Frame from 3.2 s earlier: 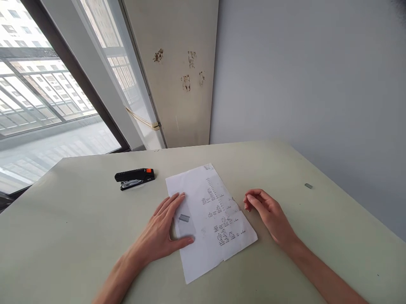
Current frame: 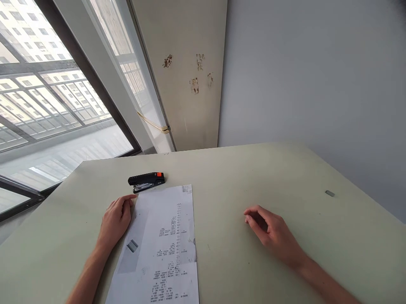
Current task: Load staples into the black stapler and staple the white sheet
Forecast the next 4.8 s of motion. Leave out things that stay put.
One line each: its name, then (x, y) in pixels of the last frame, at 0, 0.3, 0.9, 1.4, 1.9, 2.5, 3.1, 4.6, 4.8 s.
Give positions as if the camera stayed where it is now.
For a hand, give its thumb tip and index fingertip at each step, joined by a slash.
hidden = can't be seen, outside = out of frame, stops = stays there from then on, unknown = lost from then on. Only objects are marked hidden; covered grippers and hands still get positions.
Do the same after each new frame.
black stapler: (147, 181) (147, 181) (147, 181) (147, 181) (147, 181) (146, 180) (188, 186) (255, 222) (255, 221)
left hand: (128, 201)/(135, 198) (129, 202)/(135, 199) (129, 201)/(135, 199) (134, 201)/(135, 199) (133, 201)/(133, 199) (147, 182)/(140, 175) (187, 189)/(181, 183) (238, 234)/(237, 222) (236, 234)/(236, 225)
right hand: (247, 217)/(246, 222) (247, 217)/(246, 223) (247, 218)/(246, 223) (247, 218)/(246, 223) (247, 217)/(245, 223) (246, 217)/(245, 223) (251, 211)/(248, 213) (270, 199)/(263, 198) (269, 199)/(261, 200)

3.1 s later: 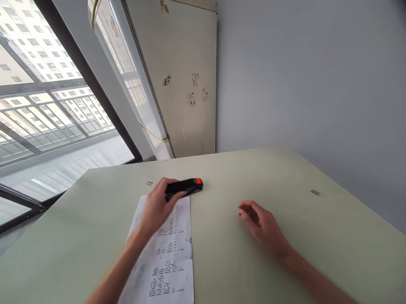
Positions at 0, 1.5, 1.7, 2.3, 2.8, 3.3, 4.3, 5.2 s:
black stapler: (184, 187) (246, 221) (246, 221) (246, 221) (245, 225) (253, 215) stops
strip of staples: (133, 246) (133, 246) (133, 246) (133, 246) (133, 246) (133, 246) (134, 246) (154, 239)
left hand: (183, 190)/(178, 185) (230, 232)/(229, 220) (229, 232)/(228, 224) (229, 231)/(229, 223) (231, 230)/(227, 233) (225, 223)/(225, 226) (125, 255)/(133, 240) (150, 244)/(149, 241)
right hand: (241, 210)/(240, 213) (260, 199)/(254, 199) (259, 199)/(252, 201) (258, 197)/(252, 202) (240, 231)/(241, 224) (248, 218)/(249, 212) stops

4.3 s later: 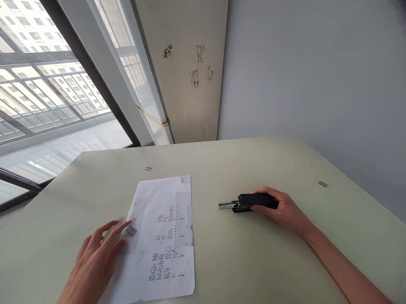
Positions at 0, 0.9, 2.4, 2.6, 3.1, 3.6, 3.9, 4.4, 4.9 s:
black stapler: (255, 202) (255, 202) (256, 199) (255, 199) (254, 200) (253, 207) (250, 215) (249, 218) (248, 218)
strip of staples: (131, 231) (152, 224) (224, 201) (225, 201) (224, 203) (231, 214) hidden hidden hidden
left hand: (121, 239)/(130, 225) (147, 230)/(146, 227) (225, 203)/(223, 203) (226, 203)/(225, 203) (218, 205)/(218, 204) (229, 216)/(226, 219) (234, 224)/(228, 225) (235, 226)/(224, 223) (234, 224)/(224, 223)
right hand: (252, 205)/(252, 201) (251, 204)/(251, 200) (250, 203)/(251, 198) (250, 203)/(251, 198) (250, 203)/(251, 199) (249, 213)/(249, 207) (246, 221)/(247, 214) (244, 225)/(246, 218) (244, 227)/(245, 218)

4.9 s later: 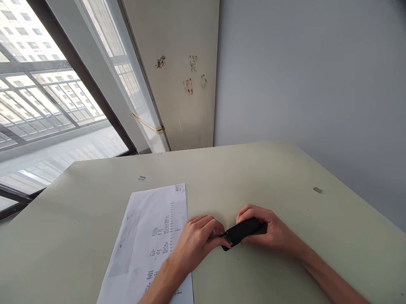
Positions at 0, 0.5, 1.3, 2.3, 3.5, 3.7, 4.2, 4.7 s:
white printed sheet: (152, 247) (155, 248) (181, 273) (203, 291) (207, 292) stops
black stapler: (244, 231) (241, 229) (242, 229) (242, 222) (239, 224) stops
left hand: (230, 237)/(220, 236) (179, 199)/(175, 191) (199, 226)/(190, 217) (214, 252)/(217, 236) (215, 252)/(217, 236) (215, 253)/(218, 237) stops
right hand: (240, 241)/(241, 231) (236, 235)/(237, 225) (238, 234)/(237, 226) (236, 227)/(238, 218) (233, 202)/(227, 197) (218, 196)/(214, 196) (212, 197)/(210, 198) (212, 197)/(211, 199)

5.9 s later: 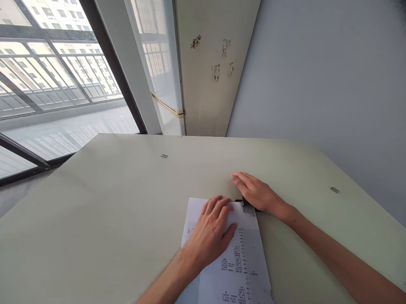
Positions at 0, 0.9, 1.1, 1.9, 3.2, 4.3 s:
black stapler: (256, 204) (255, 205) (255, 205) (255, 206) (255, 206) (265, 203)
right hand: (234, 177)/(230, 184) (234, 178)/(230, 185) (234, 178)/(230, 185) (234, 179)/(229, 184) (233, 180)/(229, 183) (228, 185)/(228, 177)

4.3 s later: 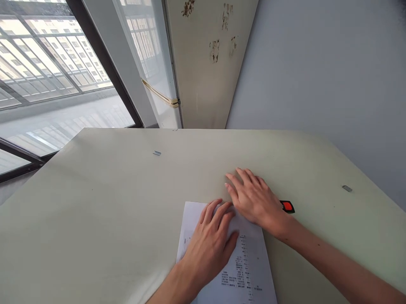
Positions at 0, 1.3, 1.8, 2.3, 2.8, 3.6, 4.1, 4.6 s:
white printed sheet: (225, 263) (211, 281) (236, 298) (296, 262) (330, 242) (297, 190) (310, 196) (310, 196)
black stapler: (269, 206) (268, 211) (268, 211) (271, 206) (267, 205) (235, 202) stops
left hand: (234, 233)/(241, 217) (220, 216)/(216, 225) (214, 218)/(213, 232) (242, 198)/(244, 186) (257, 207)/(258, 197) (222, 207)/(221, 190) (214, 208)/(213, 191) (206, 207)/(210, 190)
right hand: (228, 186)/(228, 176) (296, 268)/(279, 254) unknown

